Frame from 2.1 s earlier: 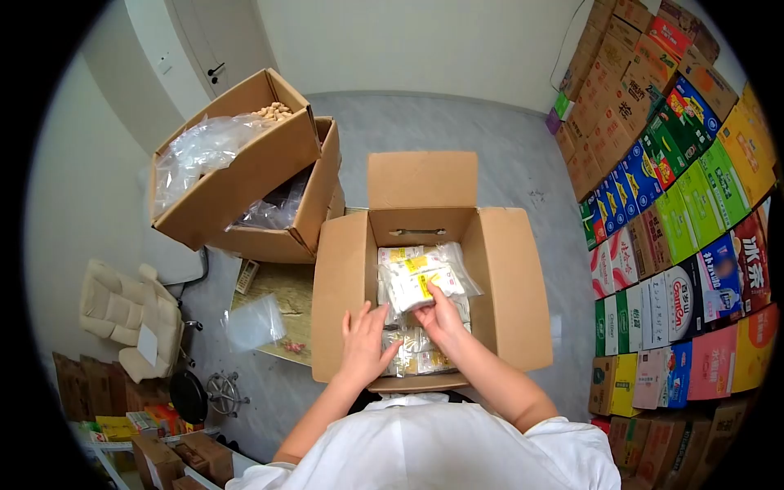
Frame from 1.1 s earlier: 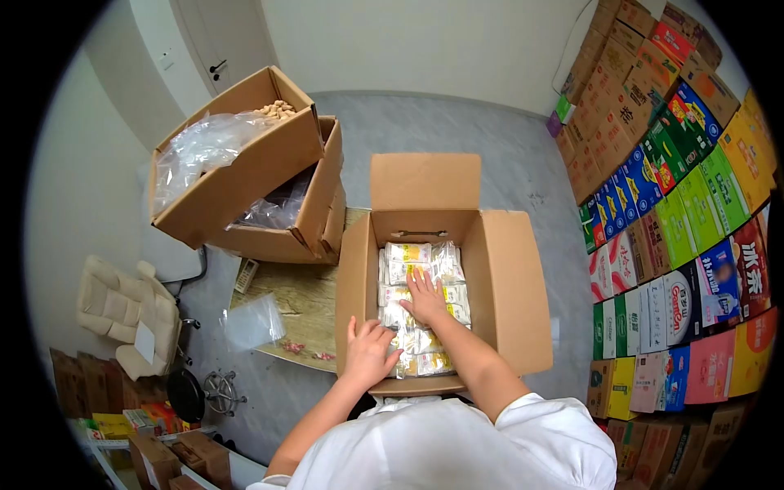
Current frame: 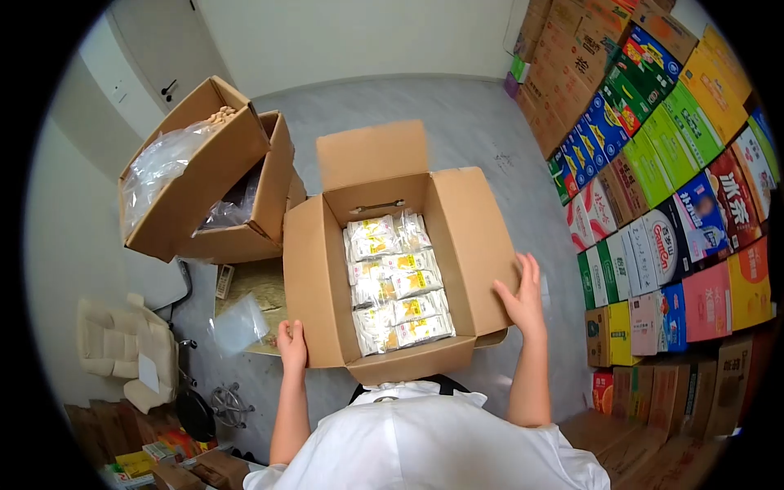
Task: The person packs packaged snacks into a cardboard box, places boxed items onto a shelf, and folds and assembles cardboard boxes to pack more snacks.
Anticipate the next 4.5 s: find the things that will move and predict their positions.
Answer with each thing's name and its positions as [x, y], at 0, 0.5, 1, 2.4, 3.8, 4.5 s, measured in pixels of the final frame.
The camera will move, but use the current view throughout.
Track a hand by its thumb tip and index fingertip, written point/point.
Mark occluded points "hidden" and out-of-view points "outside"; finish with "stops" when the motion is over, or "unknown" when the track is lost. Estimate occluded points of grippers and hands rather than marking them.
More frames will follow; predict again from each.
yellow cardboard cracker box: [392, 272] [396, 273] [433, 272] [471, 278] [490, 270] [485, 268]
left hand: [298, 322]/[297, 322] [284, 335]/[283, 335] [377, 351]/[336, 355] [413, 370]/[394, 370] [547, 347]/[538, 330] [529, 341]/[509, 337]
right hand: [505, 276]/[517, 260] [513, 263]/[512, 263] [521, 261]/[512, 260] [543, 259]/[558, 238] [544, 202]/[534, 203] [571, 163]/[555, 159]

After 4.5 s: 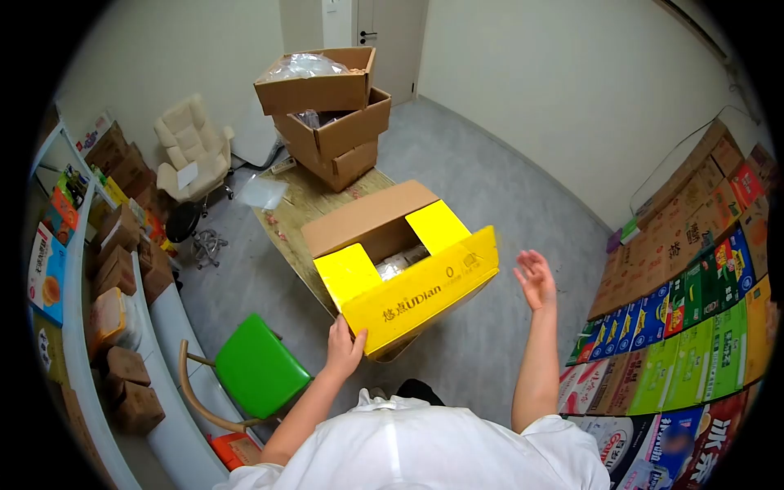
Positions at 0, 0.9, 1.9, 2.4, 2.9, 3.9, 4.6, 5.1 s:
yellow cardboard cracker box: [402, 272] [395, 262] [406, 269] [405, 279] [396, 282] [300, 430] [275, 463] [227, 425]
left hand: [368, 337]/[358, 315] [356, 330]/[351, 310] [367, 294]/[339, 286] [367, 295]/[339, 286] [348, 303]/[323, 296] [270, 487]/outside outside [206, 472]/[202, 476]
right hand: [542, 261]/[532, 251] [428, 182]/[429, 182] [456, 213]/[446, 210] [451, 255]/[443, 268] [447, 238]/[436, 251] [328, 345]/[328, 359] [270, 388]/[279, 397] [231, 354]/[240, 362]

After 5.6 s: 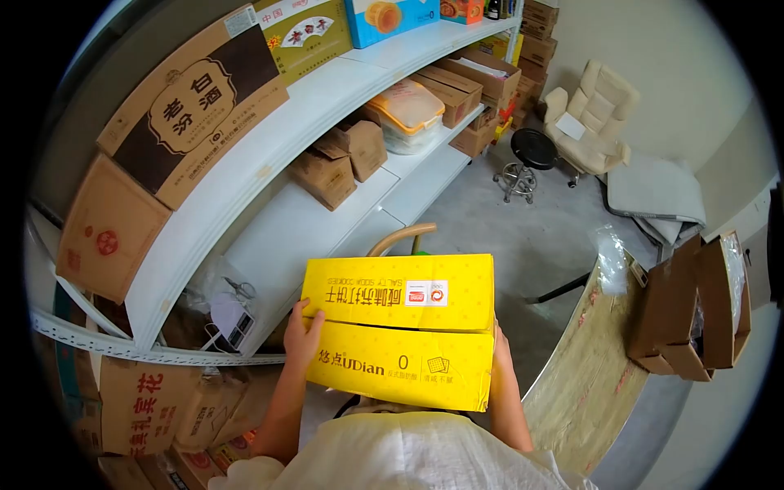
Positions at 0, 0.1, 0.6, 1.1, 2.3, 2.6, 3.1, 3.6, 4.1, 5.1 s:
yellow cardboard cracker box: [399, 328] [394, 325] [325, 278] [300, 272] [298, 229] [287, 220] stops
orange snack gift box: [321, 296] [321, 296] [321, 296] [321, 296] [321, 296] [321, 296] [321, 296] [321, 296] [314, 296] [306, 317]
left hand: [321, 314]/[307, 303] [315, 309]/[300, 295] [257, 253]/[245, 247] [241, 236]/[232, 230] [260, 221]/[250, 218] [259, 260]/[244, 261] [311, 353]/[313, 354] [301, 359]/[296, 366] [303, 319]/[286, 311] [314, 349]/[299, 336]
right hand: [495, 318]/[480, 321] [487, 314]/[472, 317] [402, 277]/[394, 284] [344, 274]/[339, 282] [309, 237]/[314, 239] [341, 287]/[338, 290] [341, 341]/[337, 343] [320, 341]/[319, 343] [324, 277]/[335, 270] [323, 337]/[322, 322]

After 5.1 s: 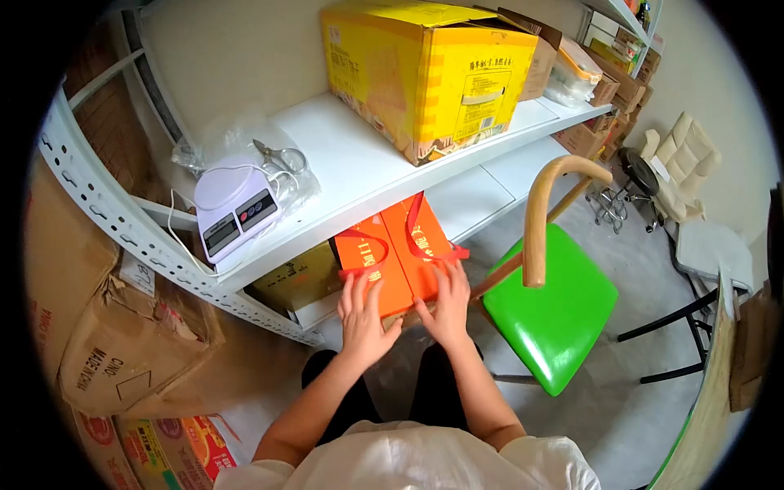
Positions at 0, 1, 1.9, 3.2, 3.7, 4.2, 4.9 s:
orange snack gift box: [394, 255] [399, 262] [404, 264] [395, 263] [401, 264] [449, 344] hidden
left hand: [396, 320]/[380, 281] [410, 307]/[405, 271] unknown
right hand: [421, 300]/[439, 267] [422, 311]/[418, 306] [469, 265]/[462, 253] [454, 272]/[450, 246] [461, 327]/[460, 294] [503, 383]/[497, 339] unknown

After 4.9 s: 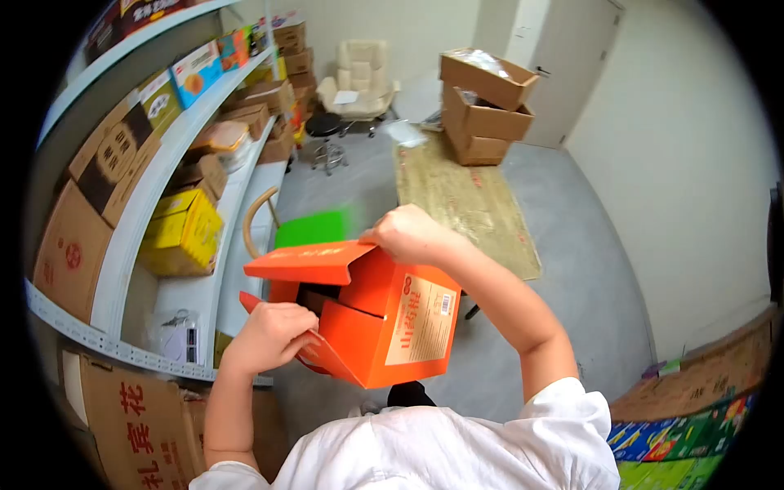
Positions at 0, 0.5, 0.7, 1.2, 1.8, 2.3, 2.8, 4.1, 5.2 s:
orange snack gift box: [368, 312] [560, 252] [575, 244] [555, 217] [553, 189] [542, 214] [538, 216] [522, 182] [524, 175]
left hand: [310, 338]/[307, 331] [499, 223]/[504, 219] [511, 212]/[517, 213] [485, 174]/[484, 172] [482, 160]/[479, 166] [530, 162]/[522, 165] [541, 161]/[533, 183] [506, 126]/[502, 144] [504, 125]/[499, 141]
right hand: [390, 245]/[367, 239] [578, 194]/[570, 192] [582, 187]/[578, 187] [554, 162]/[551, 163] [601, 201]/[604, 195] [538, 276]/[529, 280] [536, 277]/[522, 284] [573, 251]/[555, 257] [586, 241]/[568, 248]

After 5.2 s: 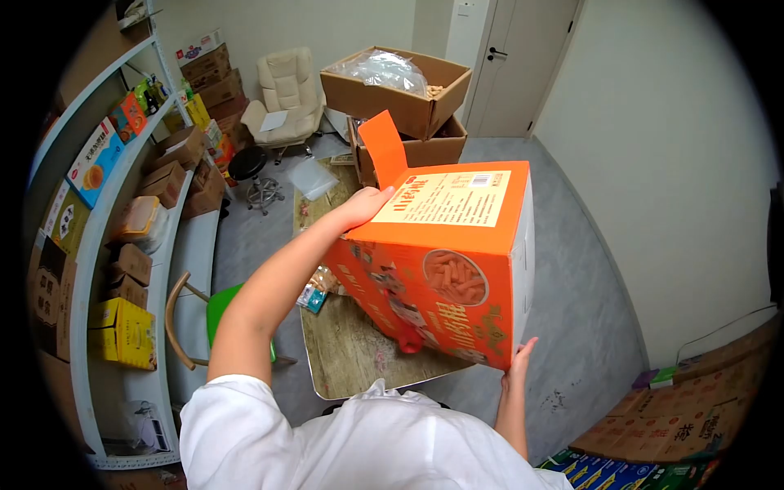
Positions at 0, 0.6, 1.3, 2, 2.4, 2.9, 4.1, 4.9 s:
orange snack gift box: [435, 261] [458, 268] [492, 296] [528, 358] [513, 387] [435, 411] [291, 425] [281, 434]
left hand: [392, 188]/[392, 211] [421, 202]/[408, 223] [461, 239]/[438, 257] [528, 312]/[493, 314] [510, 374]/[469, 356] [392, 463]/[372, 436] [315, 480]/[314, 476] [285, 480]/[284, 476]
right hand: [537, 338]/[511, 345] [567, 346]/[538, 354] [580, 366]/[552, 371] [564, 426]/[554, 412] [529, 438]/[525, 422] [460, 409]/[450, 393] [438, 423]/[430, 417] [389, 427]/[422, 413]

